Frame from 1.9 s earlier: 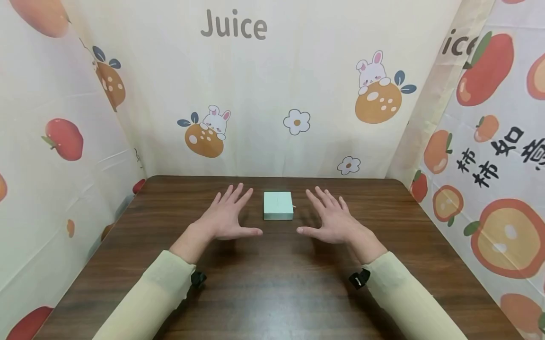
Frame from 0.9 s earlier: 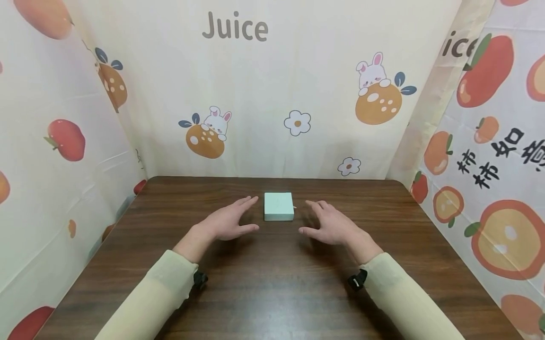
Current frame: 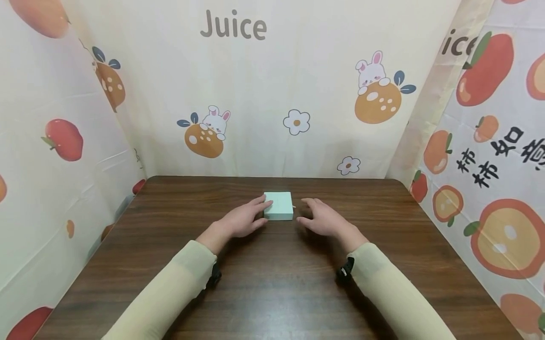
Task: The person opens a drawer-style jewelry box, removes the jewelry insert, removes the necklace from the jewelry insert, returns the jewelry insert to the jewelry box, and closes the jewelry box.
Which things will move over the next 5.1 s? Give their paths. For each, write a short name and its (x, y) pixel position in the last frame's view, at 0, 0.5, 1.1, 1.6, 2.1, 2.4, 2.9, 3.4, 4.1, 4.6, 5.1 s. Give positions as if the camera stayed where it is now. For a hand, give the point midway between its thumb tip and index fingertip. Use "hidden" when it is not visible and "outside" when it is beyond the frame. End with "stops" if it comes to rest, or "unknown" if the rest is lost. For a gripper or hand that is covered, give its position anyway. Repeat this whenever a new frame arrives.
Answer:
right hand: (301, 210) (297, 206) (294, 206) (295, 208) (295, 207) (296, 207) (299, 207) (303, 207) (308, 207) (310, 207) (313, 208)

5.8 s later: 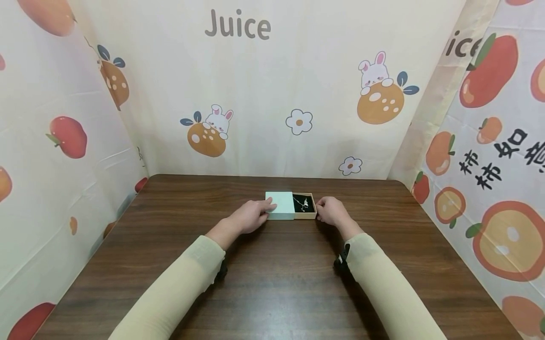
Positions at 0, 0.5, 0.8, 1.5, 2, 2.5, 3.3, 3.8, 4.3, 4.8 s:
black square jewelry insert: (303, 204) (303, 204) (303, 204) (303, 204) (303, 204) (303, 204) (304, 203) (304, 203) (306, 199) (306, 191)
thin silver necklace: (303, 203) (303, 203) (303, 203) (303, 203) (303, 203) (303, 203) (305, 202) (304, 201) (306, 199) (306, 191)
right hand: (318, 209) (319, 210) (319, 210) (322, 203) (314, 199) (313, 202) (313, 197) (312, 202) (317, 197) (317, 189)

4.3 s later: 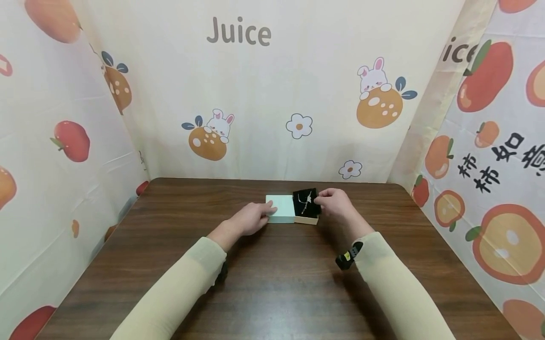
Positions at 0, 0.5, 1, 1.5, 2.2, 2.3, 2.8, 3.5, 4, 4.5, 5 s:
black square jewelry insert: (306, 202) (306, 194) (303, 184) (296, 180) (287, 184) (287, 184) (286, 186) (287, 186) (290, 186) stops
thin silver necklace: (306, 201) (306, 193) (303, 184) (295, 182) (288, 186) (288, 186) (287, 188) (287, 188) (292, 185) stops
left hand: (272, 214) (272, 214) (273, 214) (273, 214) (273, 214) (273, 215) (267, 193) (274, 186) (292, 190) stops
right hand: (317, 200) (317, 192) (315, 182) (309, 179) (301, 182) stops

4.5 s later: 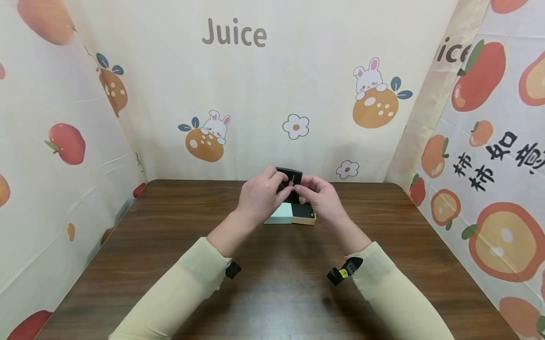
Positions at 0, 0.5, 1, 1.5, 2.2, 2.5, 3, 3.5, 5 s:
black square jewelry insert: (290, 185) (290, 185) (289, 188) (284, 188) stops
thin silver necklace: (290, 184) (292, 183) (282, 186) (280, 171) (270, 158) (265, 152) (257, 145) (254, 143) (237, 150)
left hand: (290, 186) (291, 188) (286, 182) (280, 168) (266, 149) (259, 140) (245, 127) (237, 121) (233, 137)

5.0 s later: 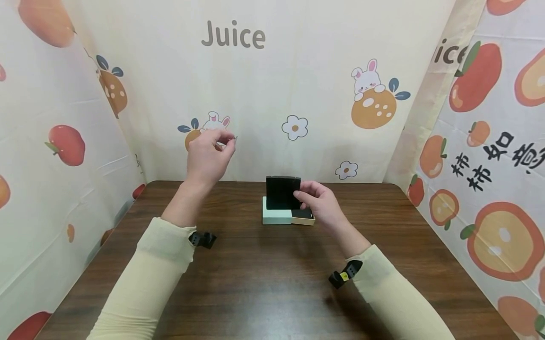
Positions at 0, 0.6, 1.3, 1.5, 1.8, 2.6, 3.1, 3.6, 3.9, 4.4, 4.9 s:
thin silver necklace: (236, 151) (234, 163) (220, 184) (217, 187) (213, 207) (217, 216) stops
left hand: (233, 138) (231, 154) (219, 176) (217, 177) (212, 183) (214, 207) (212, 215) (209, 217) (217, 208) (244, 207) (265, 212)

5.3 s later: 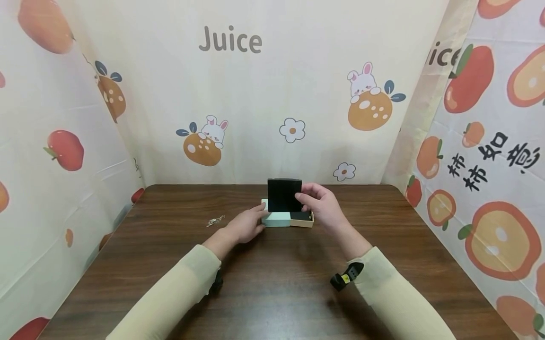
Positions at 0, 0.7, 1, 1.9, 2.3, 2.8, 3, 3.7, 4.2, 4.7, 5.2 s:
black square jewelry insert: (284, 195) (286, 194) (290, 193) (300, 198) (304, 203) (301, 208) stops
right hand: (297, 194) (298, 193) (301, 192) (311, 196) (315, 201) (313, 204) (312, 209) (312, 216) stops

